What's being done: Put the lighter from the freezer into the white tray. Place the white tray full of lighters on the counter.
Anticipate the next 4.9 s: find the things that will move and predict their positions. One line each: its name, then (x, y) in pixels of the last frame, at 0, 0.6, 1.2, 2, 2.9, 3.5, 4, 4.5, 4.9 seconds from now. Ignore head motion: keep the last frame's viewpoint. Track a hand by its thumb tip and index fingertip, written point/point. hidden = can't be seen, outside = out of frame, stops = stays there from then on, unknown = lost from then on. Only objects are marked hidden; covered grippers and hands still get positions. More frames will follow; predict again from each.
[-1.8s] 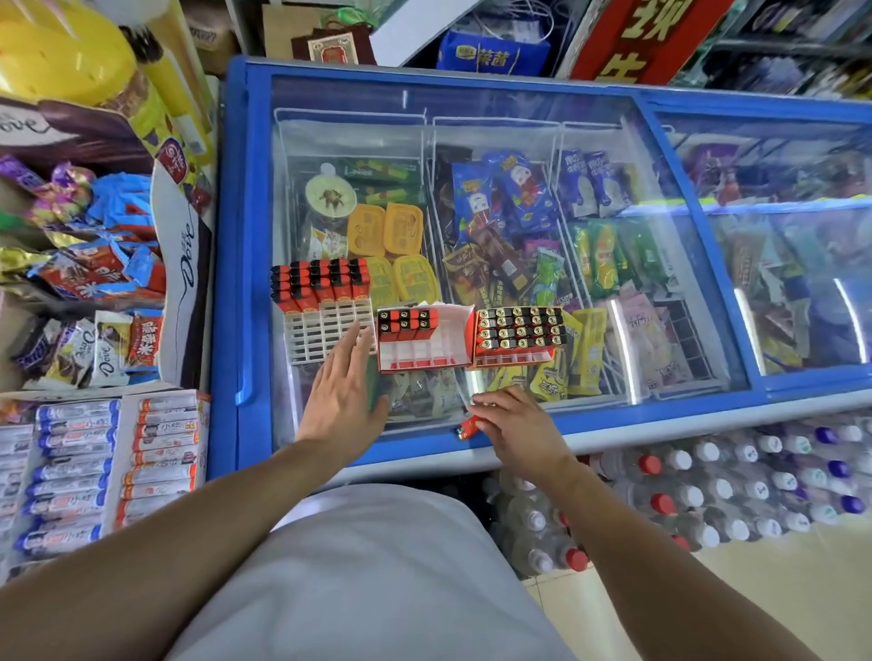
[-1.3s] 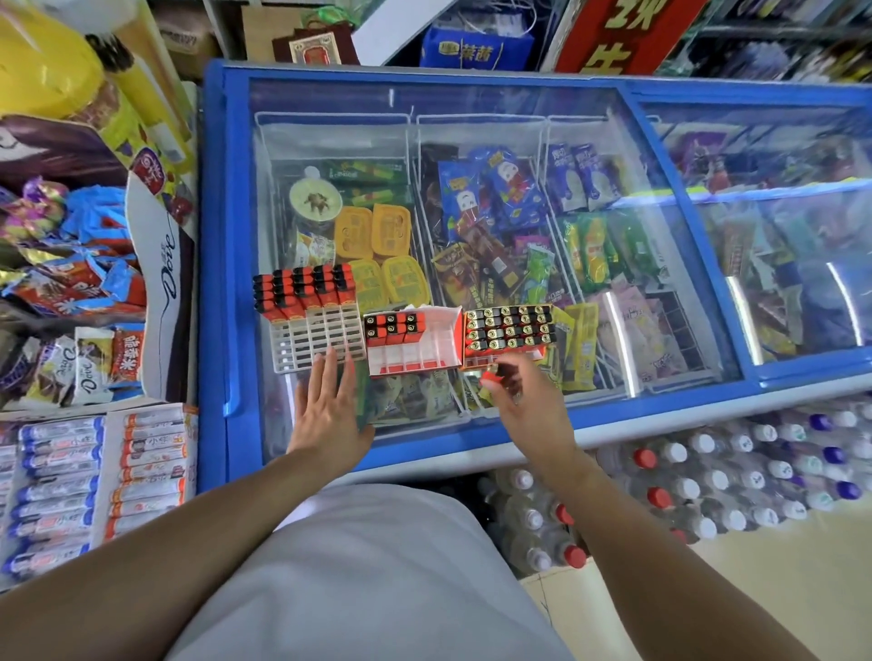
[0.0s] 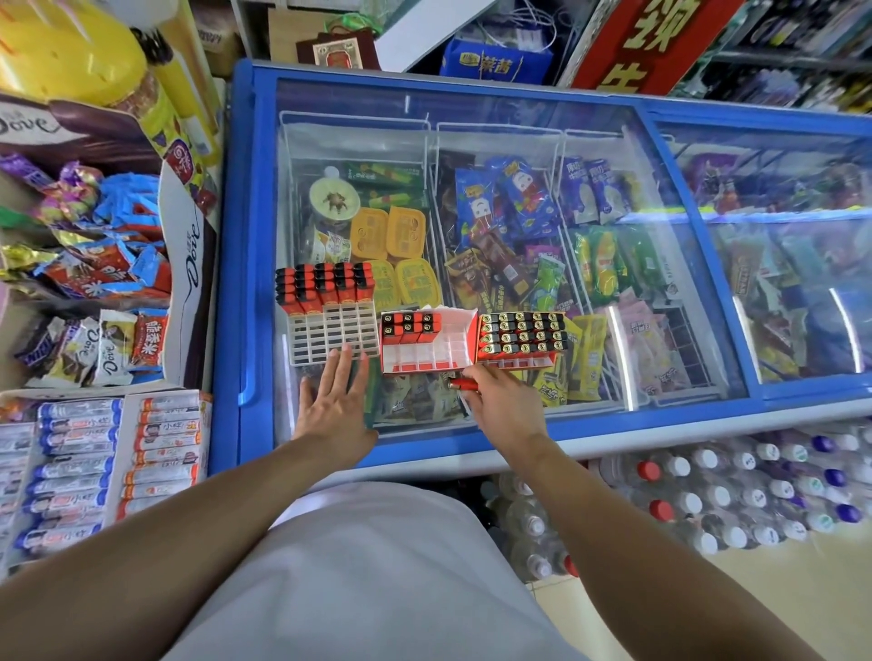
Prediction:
single red lighter: (465, 384) (476, 387) (502, 360) hidden hidden hidden hidden hidden hidden
white grid tray of lighters: (328, 313) (328, 313) (328, 313) (332, 390) (329, 450) outside outside outside outside
left hand: (375, 428)/(359, 350) (372, 427)/(359, 352) (365, 437)/(357, 358) (336, 437)/(331, 409) (310, 508)/(290, 456) outside outside outside outside
right hand: (468, 392)/(468, 377) (466, 392)/(468, 372) (503, 366)/(503, 355) (373, 402)/(383, 391) (368, 474)/(378, 434) outside/(206, 648) outside outside outside

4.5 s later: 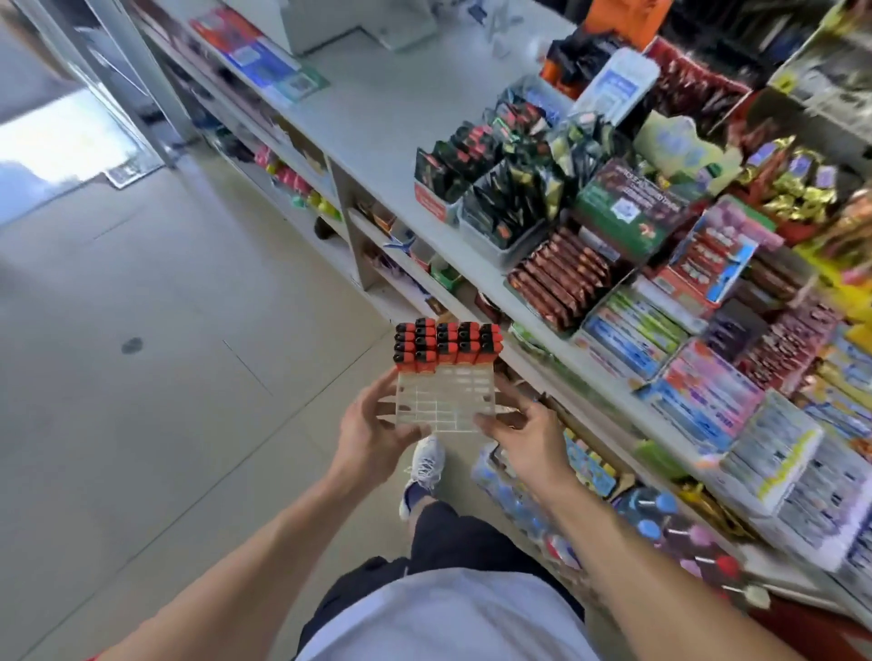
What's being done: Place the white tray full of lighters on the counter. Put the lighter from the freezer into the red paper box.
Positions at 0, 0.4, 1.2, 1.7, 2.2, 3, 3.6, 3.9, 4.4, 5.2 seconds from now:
white grid tray of lighters: (446, 376) (402, 227) (402, 107) (455, 93) (482, 83) (522, 73) (523, 69) (523, 66) (523, 66) hidden
left hand: (434, 427)/(403, 361) (386, 262)/(365, 214) (369, 120)/(384, 92) (424, 106)/(441, 88) (450, 100)/(465, 81) (488, 89)/(501, 67) (481, 91)/(494, 72) (478, 88)/(494, 71) (479, 59)/(492, 57) (419, 336)/(453, 344)
right hand: (472, 418)/(488, 381) (422, 256)/(438, 231) (384, 130)/(409, 121) (434, 110)/(458, 102) (463, 102)/(482, 95) (494, 98)/(522, 87) (486, 94)/(523, 87) (494, 85)/(524, 81) (494, 42)/(520, 46) (369, 388)/(395, 425)

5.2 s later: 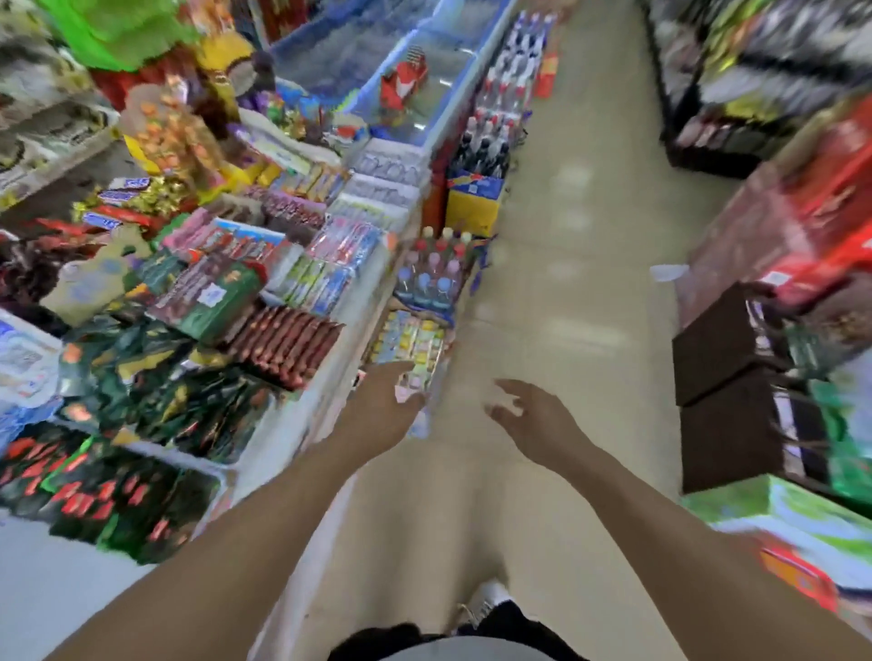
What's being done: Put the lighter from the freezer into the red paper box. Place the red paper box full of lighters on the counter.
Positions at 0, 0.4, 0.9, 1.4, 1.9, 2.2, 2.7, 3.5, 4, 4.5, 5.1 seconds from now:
left hand: (424, 395)/(411, 374) (529, 405)/(513, 386) (516, 269)/(502, 261) (490, 184)/(492, 176) (483, 115)/(468, 116) (451, 97)/(439, 101) (413, 97)/(400, 100) (405, 101)/(375, 100) (408, 92)/(381, 98) (411, 88)/(383, 90) (422, 84)/(401, 80)
right hand: (487, 407)/(496, 382) (584, 431)/(586, 416) (554, 264)/(554, 257) (525, 170)/(520, 168) (522, 119)/(515, 118) (473, 89)/(465, 88) (419, 85)/(405, 81) (414, 71)/(403, 63) (411, 71)/(407, 69) (414, 75)/(407, 67) (424, 73)/(414, 73)

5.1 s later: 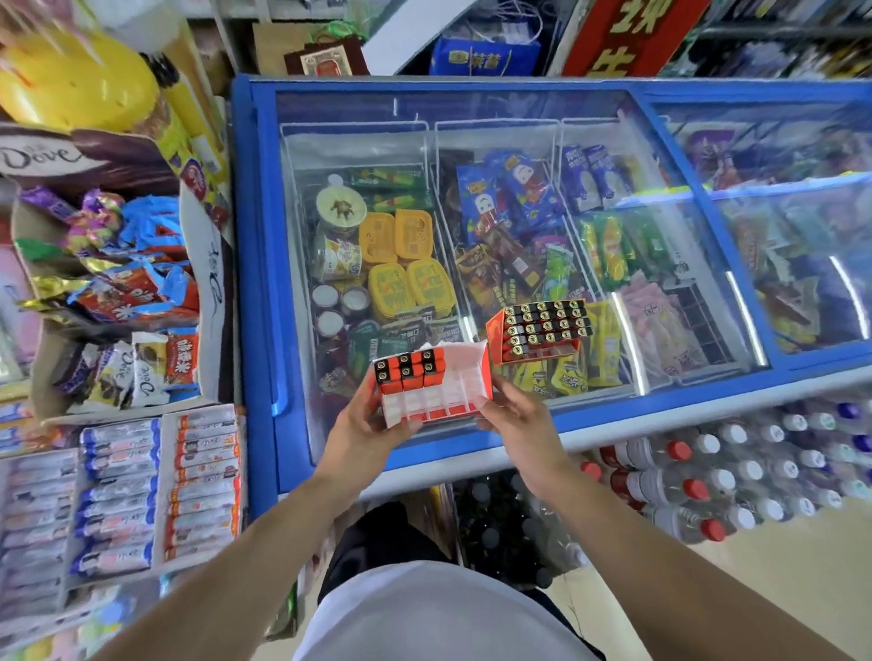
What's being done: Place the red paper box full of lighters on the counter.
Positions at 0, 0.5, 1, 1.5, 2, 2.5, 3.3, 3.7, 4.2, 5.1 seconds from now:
red paper box with white lining and a few lighters: (433, 383) (270, 613) outside outside outside outside outside outside outside outside
left hand: (422, 427)/(407, 374) outside/(211, 644) outside outside outside outside outside outside outside outside
right hand: (476, 400)/(478, 371) (337, 613)/(322, 585) outside outside outside outside outside outside outside outside

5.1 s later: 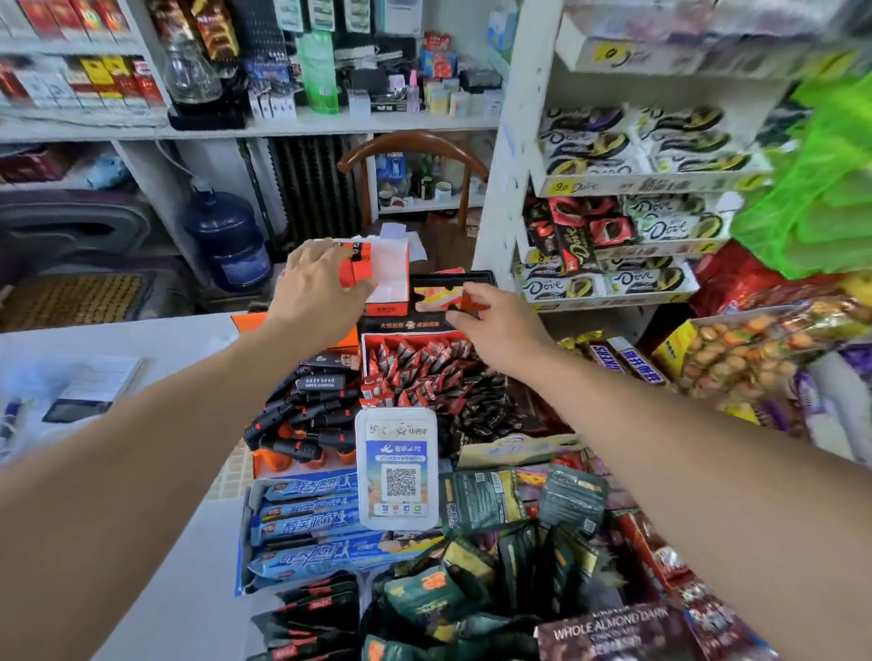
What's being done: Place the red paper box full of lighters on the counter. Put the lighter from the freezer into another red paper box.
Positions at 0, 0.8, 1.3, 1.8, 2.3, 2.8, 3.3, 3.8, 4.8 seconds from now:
left hand: (370, 273)/(349, 247) outside outside outside outside outside outside outside outside
right hand: (448, 311)/(465, 282) outside outside outside outside outside outside outside outside

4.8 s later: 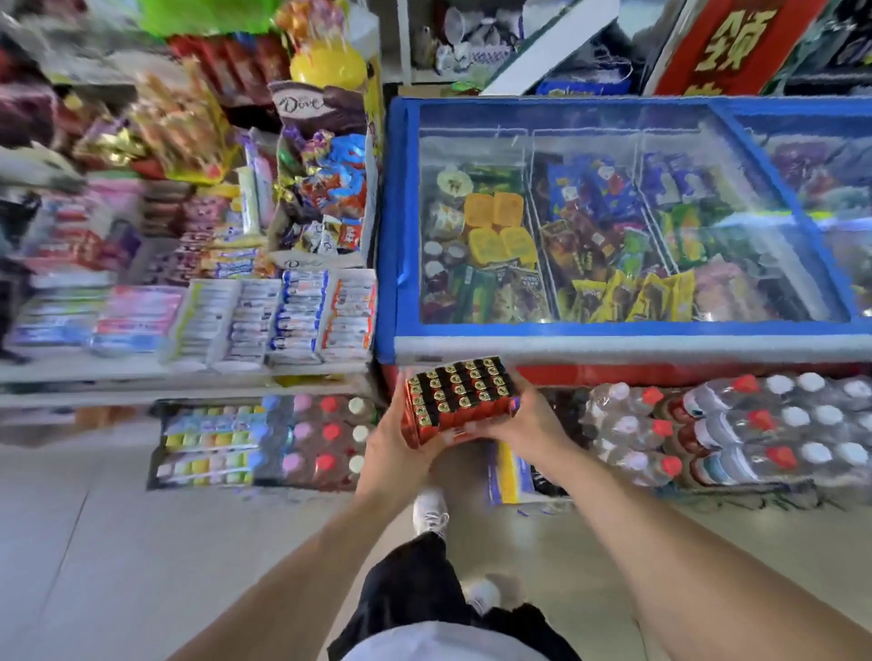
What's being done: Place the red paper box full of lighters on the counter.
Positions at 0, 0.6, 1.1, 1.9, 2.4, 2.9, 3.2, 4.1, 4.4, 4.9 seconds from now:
red paper box full of gold-topped lighters: (461, 399) (152, 479) outside outside outside outside outside outside (3, 55) (9, 51)
left hand: (454, 432)/(412, 370) (150, 523)/(85, 468) outside outside outside outside outside outside outside outside
right hand: (460, 441)/(480, 383) (156, 524)/(188, 439) outside outside outside outside outside (18, 81)/(7, 2) (27, 78)/(13, 7) (31, 71)/(23, 20)

